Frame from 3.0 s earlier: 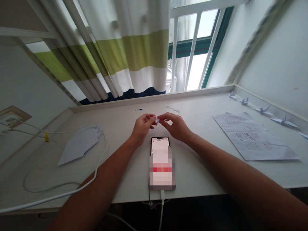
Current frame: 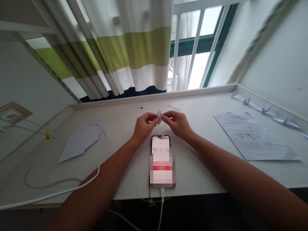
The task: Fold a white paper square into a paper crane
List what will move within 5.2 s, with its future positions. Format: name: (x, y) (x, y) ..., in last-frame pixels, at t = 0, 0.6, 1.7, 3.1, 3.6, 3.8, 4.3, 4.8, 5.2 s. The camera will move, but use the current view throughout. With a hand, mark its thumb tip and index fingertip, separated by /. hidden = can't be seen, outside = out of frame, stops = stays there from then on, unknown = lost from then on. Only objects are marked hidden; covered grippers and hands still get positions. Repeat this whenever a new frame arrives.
left hand: (161, 118)/(159, 117) (161, 119)/(160, 118) (161, 115)/(159, 117) (156, 113)/(158, 111) (159, 115)/(158, 111) (158, 116)/(158, 111) (159, 116)/(156, 114) (158, 115)/(157, 114) (158, 112)/(156, 112)

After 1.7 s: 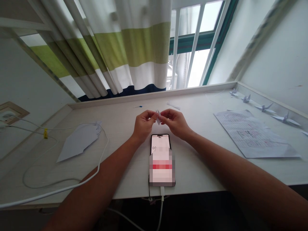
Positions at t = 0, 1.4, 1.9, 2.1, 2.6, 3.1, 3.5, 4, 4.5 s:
left hand: (160, 113)/(158, 116) (155, 111)/(157, 109) (158, 114)/(157, 109) (157, 114)/(157, 110) (158, 114)/(156, 113) stops

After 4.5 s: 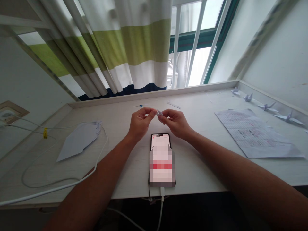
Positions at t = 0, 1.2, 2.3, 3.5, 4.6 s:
small white paper crane: (159, 114) (156, 115) (154, 118) (171, 105) (274, 102)
left hand: (156, 110)/(157, 111) (154, 109)/(154, 111) (156, 111)/(155, 114) (166, 109)/(166, 115) (249, 106)/(244, 106)
right hand: (157, 115)/(159, 118) (162, 118)/(158, 115) (158, 121)/(157, 117) (168, 114)/(172, 120) (247, 112)/(252, 112)

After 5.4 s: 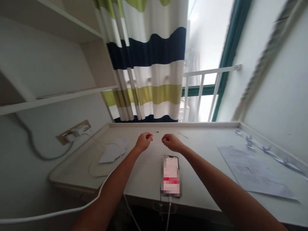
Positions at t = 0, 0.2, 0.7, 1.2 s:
left hand: (152, 135)/(153, 137) (124, 145)/(126, 145) (111, 161)/(112, 155) (105, 149)/(109, 149)
right hand: (163, 140)/(162, 142) (133, 150)/(130, 148) (112, 159)/(111, 159) (110, 147)/(109, 148)

